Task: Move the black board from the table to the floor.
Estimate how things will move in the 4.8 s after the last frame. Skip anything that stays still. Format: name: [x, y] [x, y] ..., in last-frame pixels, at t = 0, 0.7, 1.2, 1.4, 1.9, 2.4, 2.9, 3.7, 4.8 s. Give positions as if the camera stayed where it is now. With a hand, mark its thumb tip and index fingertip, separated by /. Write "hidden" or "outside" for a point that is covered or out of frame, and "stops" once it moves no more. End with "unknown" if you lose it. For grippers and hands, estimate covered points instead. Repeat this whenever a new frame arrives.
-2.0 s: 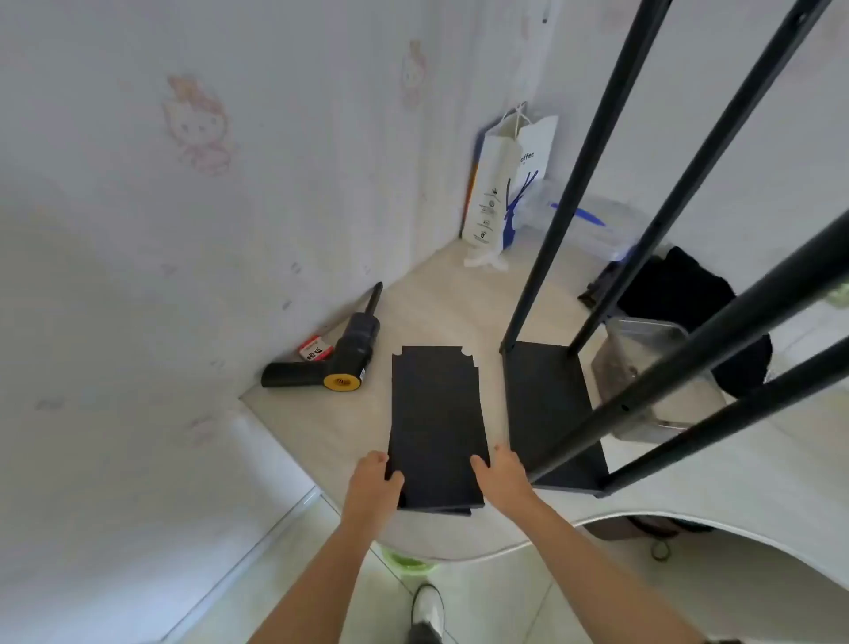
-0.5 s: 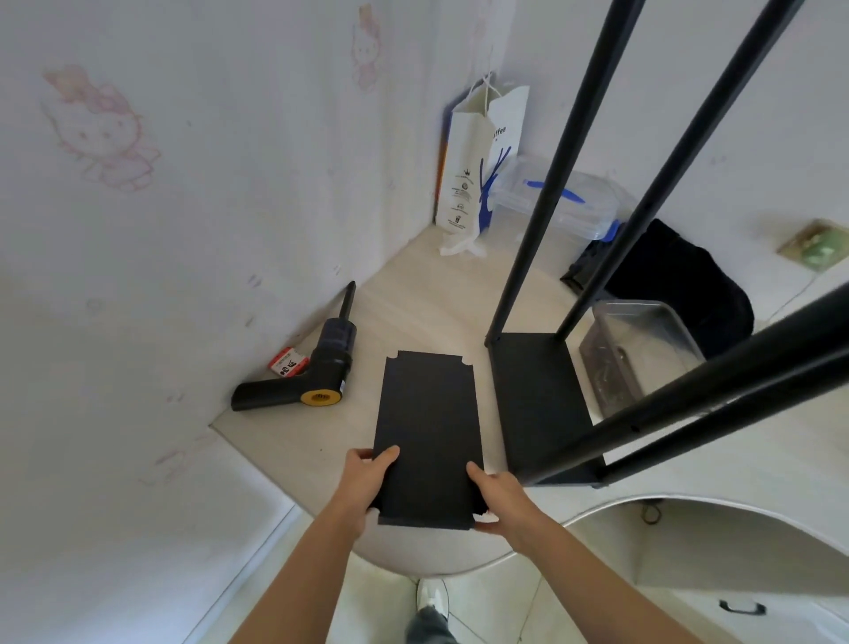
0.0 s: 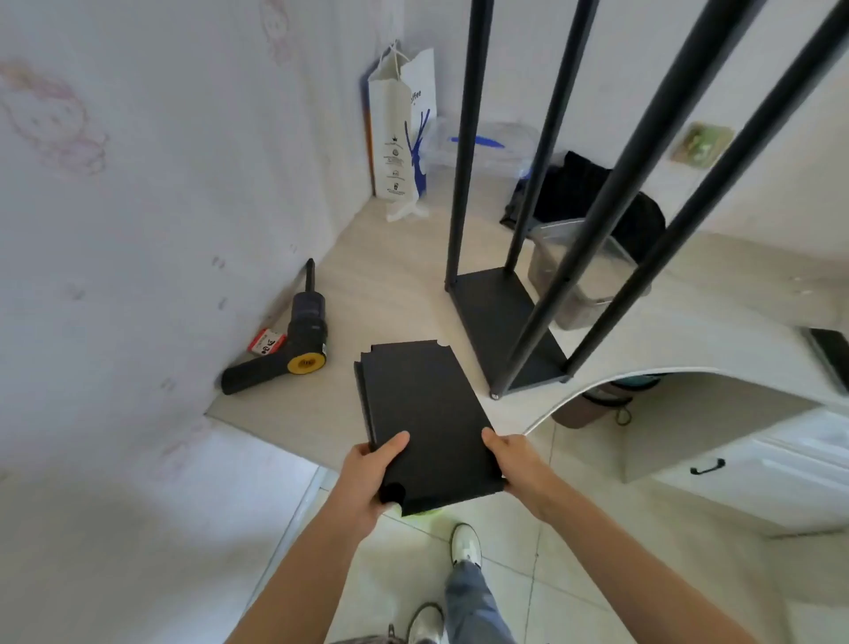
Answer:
stack of black boards: [427, 422] [593, 593] outside outside outside outside outside outside outside
left hand: [412, 438]/[397, 447] [585, 616]/[563, 608] outside outside outside outside outside outside outside
right hand: [485, 429]/[475, 454] [674, 632]/[639, 641] outside outside outside outside outside outside outside

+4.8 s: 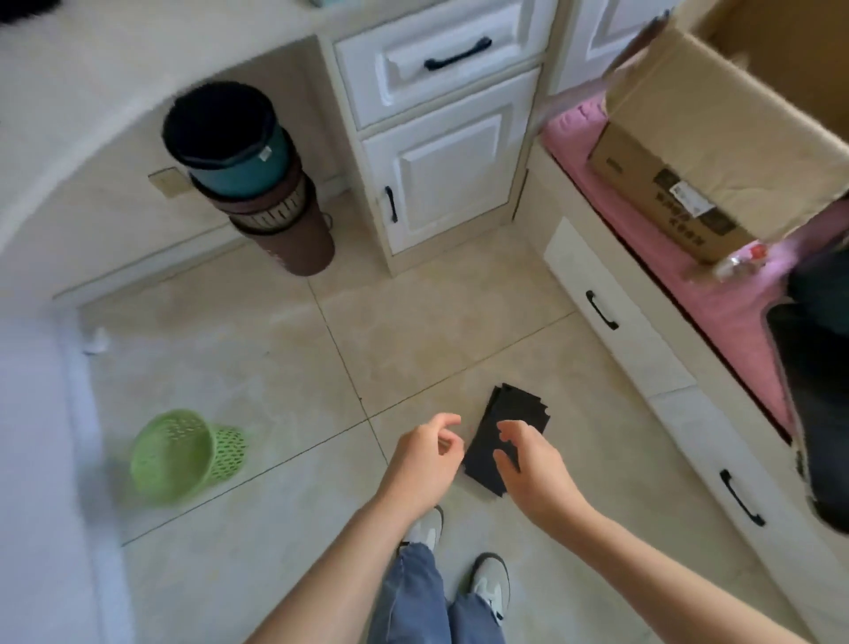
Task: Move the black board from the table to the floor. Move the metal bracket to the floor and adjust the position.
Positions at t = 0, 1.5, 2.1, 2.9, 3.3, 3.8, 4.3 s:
black four-post metal bracket: outside outside outside outside outside outside [32, 448]

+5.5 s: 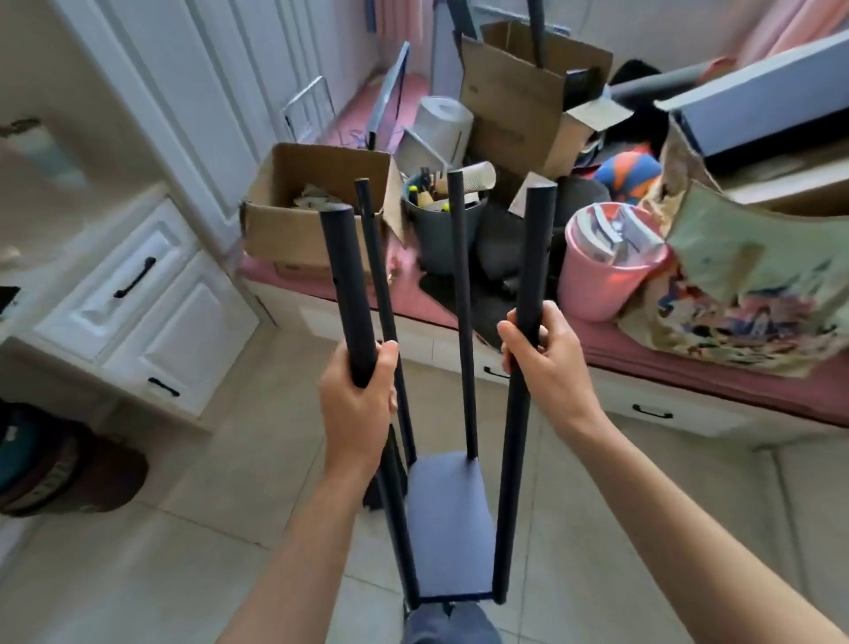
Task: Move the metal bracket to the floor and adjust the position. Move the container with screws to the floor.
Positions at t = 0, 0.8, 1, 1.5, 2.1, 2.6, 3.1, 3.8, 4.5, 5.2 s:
black four-post metal bracket: [450, 523] [514, 483] [508, 476] [502, 460] [498, 462] [497, 466] [499, 469] [489, 472] [489, 472] hidden
left hand: [391, 344]/[386, 363] [502, 425]/[499, 426] [499, 429]/[497, 429] [491, 439]/[489, 436] [489, 458]/[490, 455] [492, 493]/[495, 483] [493, 508]/[495, 497] [441, 510]/[450, 504] outside outside
right hand: [504, 326]/[513, 329] [573, 424]/[582, 421] [567, 432]/[575, 423] [556, 442]/[556, 430] [552, 460]/[553, 451] [550, 492]/[548, 481] [558, 507]/[559, 492] [544, 513]/[539, 491] [241, 578]/[236, 563] outside

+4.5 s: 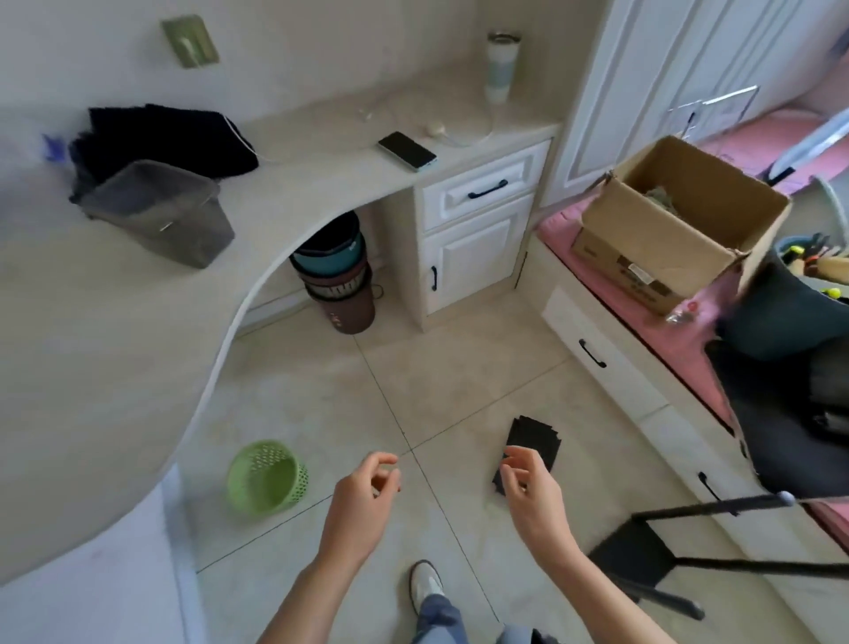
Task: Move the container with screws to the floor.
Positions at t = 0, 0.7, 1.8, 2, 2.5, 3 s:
left hand: [394, 473]/[400, 467] [240, 336]/[232, 324] [102, 191]/[91, 179] [114, 184]/[100, 172] [103, 194]/[91, 186] [83, 200]/[89, 204]
right hand: [506, 469]/[504, 454] [312, 289]/[312, 285] [191, 209]/[194, 219] [192, 202]/[190, 213] [199, 191]/[195, 200] [201, 183]/[198, 187]

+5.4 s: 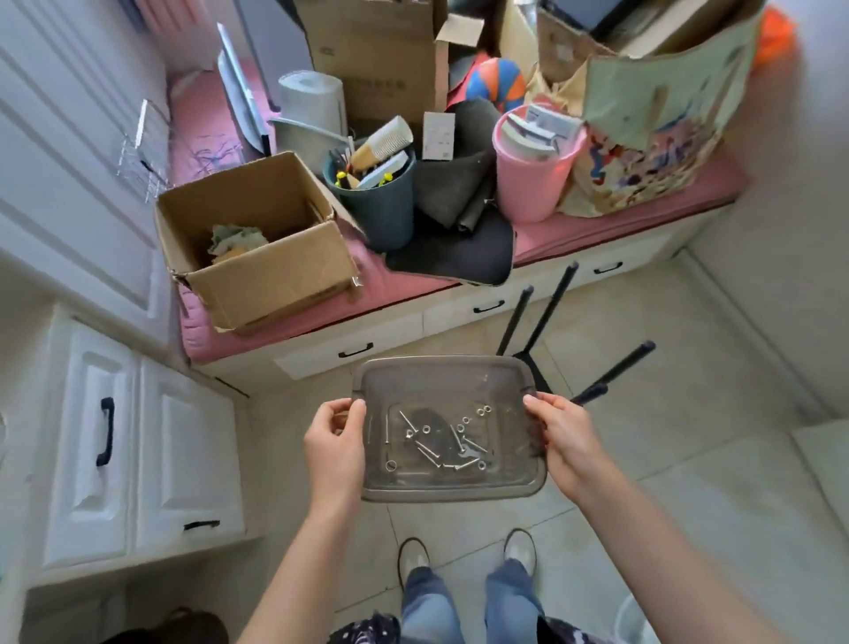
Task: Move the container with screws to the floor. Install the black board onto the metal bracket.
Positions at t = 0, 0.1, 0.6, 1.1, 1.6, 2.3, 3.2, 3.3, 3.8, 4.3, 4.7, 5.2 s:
translucent gray container with screws: [448, 429] [485, 423] [673, 407] [759, 362] [790, 309] [810, 343] [619, 385] [616, 384] [615, 379] [618, 379] [624, 388] [624, 388]
left hand: [357, 400]/[361, 404] [396, 390]/[400, 395] [589, 371]/[591, 374] [688, 316]/[690, 318] [734, 260]/[731, 265] [773, 346]/[763, 360] [617, 406]/[621, 413] [614, 403]/[619, 411] [610, 396]/[616, 407] [616, 406]/[612, 408] [594, 434]/[592, 436] [559, 424]/[539, 417]
right hand: [522, 399]/[518, 397] [559, 399]/[553, 396] [749, 387]/[744, 384] [841, 355]/[838, 351] outside outside [617, 358]/[613, 347] [613, 357]/[609, 346] [616, 358]/[610, 344] [615, 361]/[610, 352] [616, 390]/[609, 376] [605, 402]/[602, 386]

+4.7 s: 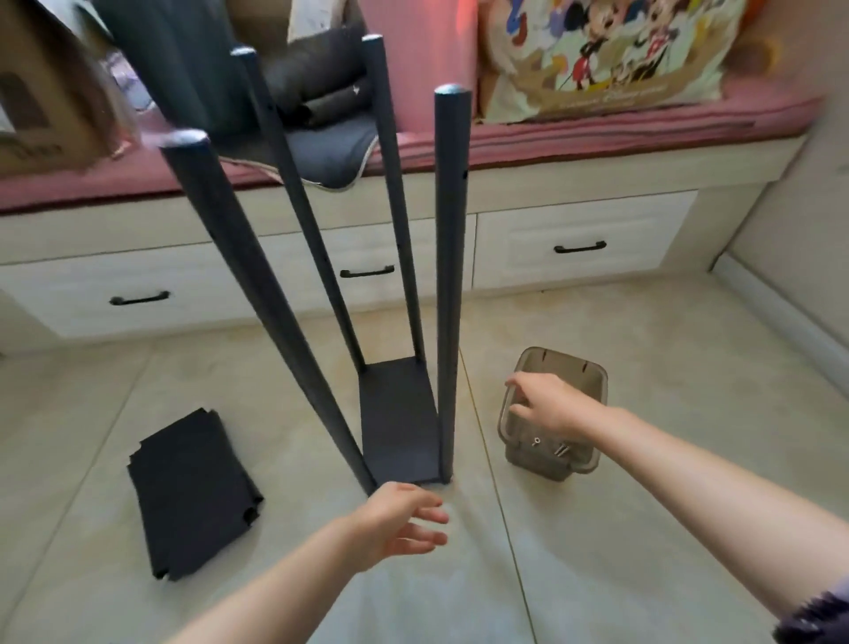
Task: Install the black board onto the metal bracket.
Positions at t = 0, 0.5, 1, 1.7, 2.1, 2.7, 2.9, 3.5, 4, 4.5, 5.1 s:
black four-post metal bracket: [401, 420] [401, 420] [402, 421] [370, 449] [384, 442] [395, 430] [394, 433] [382, 451] stops
left hand: [438, 500]/[440, 507] [322, 438]/[288, 414] [332, 390]/[329, 396] [252, 379]/[239, 389] [276, 379]/[232, 342] [331, 339]/[319, 321] [325, 337]/[323, 358] [237, 326]/[245, 361] [219, 356]/[233, 372] [183, 438]/[222, 369] [209, 272]/[191, 244]
right hand: [511, 401]/[508, 376] [443, 396]/[457, 370] [445, 358]/[441, 350] [343, 421]/[343, 415] [338, 423]/[331, 409] [443, 272]/[464, 244] [442, 267]/[454, 245] [445, 328]/[459, 304] [445, 336]/[457, 313] [445, 340]/[455, 310] [434, 344]/[435, 307]

